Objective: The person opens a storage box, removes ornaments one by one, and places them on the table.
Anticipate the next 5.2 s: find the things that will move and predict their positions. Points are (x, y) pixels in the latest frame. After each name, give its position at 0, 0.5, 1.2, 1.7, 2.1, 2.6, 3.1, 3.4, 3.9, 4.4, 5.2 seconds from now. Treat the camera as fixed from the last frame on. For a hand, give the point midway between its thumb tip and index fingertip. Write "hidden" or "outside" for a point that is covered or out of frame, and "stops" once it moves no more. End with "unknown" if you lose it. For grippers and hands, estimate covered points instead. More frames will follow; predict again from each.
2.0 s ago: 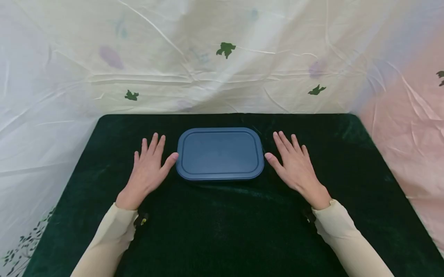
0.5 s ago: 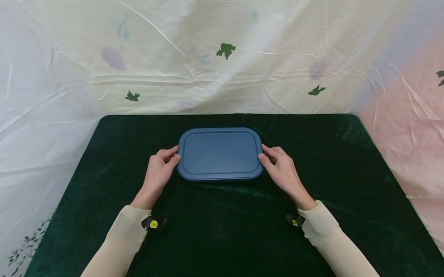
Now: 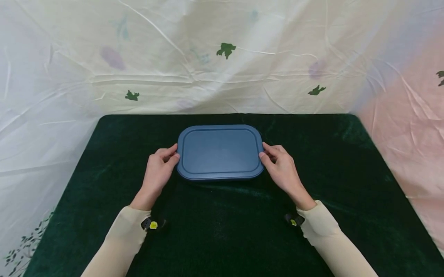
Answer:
blue plastic box lid: (220, 152) (223, 148) (233, 147) (244, 145) (253, 145) (268, 145) (280, 145) (286, 144) (295, 144) (305, 145) (326, 147)
left hand: (179, 148) (180, 144) (188, 144) (197, 145) (207, 144) (222, 142) (235, 141) (242, 141) (252, 142) (262, 142) (282, 144)
right hand: (262, 147) (267, 144) (279, 145) (291, 145) (301, 145) (314, 146) (327, 148) (331, 148) (338, 149) (350, 149) (371, 152)

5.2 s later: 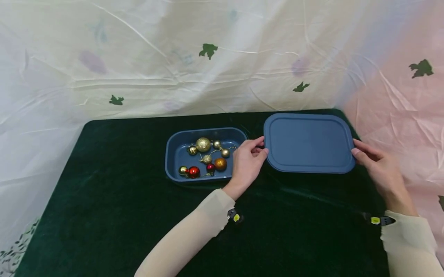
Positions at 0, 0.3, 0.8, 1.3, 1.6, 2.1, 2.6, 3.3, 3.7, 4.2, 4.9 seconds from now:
blue plastic box lid: (309, 143) (311, 145) (312, 149) (308, 153) (304, 154) (301, 155) stops
left hand: (267, 142) (271, 146) (277, 155) (272, 157) (270, 159) (268, 161) (274, 165) (287, 170) (288, 170) (263, 161) (206, 150)
right hand: (353, 146) (355, 148) (355, 151) (347, 154) (343, 155) (338, 154) (336, 155) (334, 156) (329, 152) (311, 150) (276, 156)

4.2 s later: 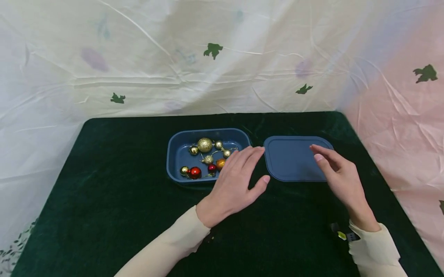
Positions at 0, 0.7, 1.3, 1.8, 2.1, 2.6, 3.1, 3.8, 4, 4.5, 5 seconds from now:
orange glitter ball ornament: (221, 164) (221, 164) (221, 164) (221, 164) (221, 164) (221, 164) (221, 165) (224, 160) (228, 160) (241, 163) (237, 184)
left hand: (267, 162) (209, 150) unknown
right hand: (315, 152) (279, 158) (252, 158) (230, 159) (223, 160) (219, 163) (219, 165) (222, 162) (227, 161) (241, 165) (239, 185)

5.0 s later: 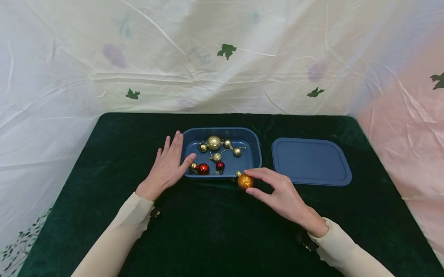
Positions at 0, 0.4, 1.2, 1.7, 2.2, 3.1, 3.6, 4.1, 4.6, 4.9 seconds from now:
orange glitter ball ornament: (245, 182) (237, 195) (235, 199) stops
right hand: (248, 183) (239, 196) (235, 199) (236, 196) (238, 174) (221, 165) (217, 166) (217, 167) (219, 166) (220, 162)

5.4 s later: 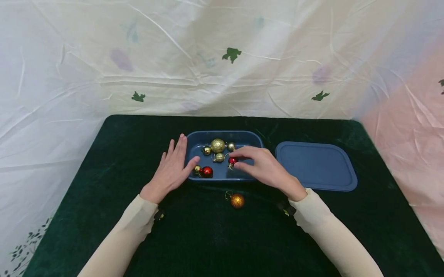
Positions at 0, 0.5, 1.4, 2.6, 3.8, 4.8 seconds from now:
small dark red ball ornament: (233, 160) (243, 165) (259, 186) (253, 198) (249, 201) (249, 201)
right hand: (233, 161) (244, 166) (260, 188) (253, 198) (253, 196) (233, 164)

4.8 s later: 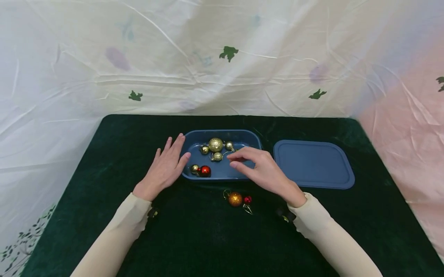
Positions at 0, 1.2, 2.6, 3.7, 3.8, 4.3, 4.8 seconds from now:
larger shiny red ball ornament: (205, 171) (205, 171) (205, 167) (222, 160) (225, 161) (235, 166) (248, 171)
right hand: (230, 163) (202, 164) (204, 167) (224, 160) (227, 160) (238, 165) (251, 171)

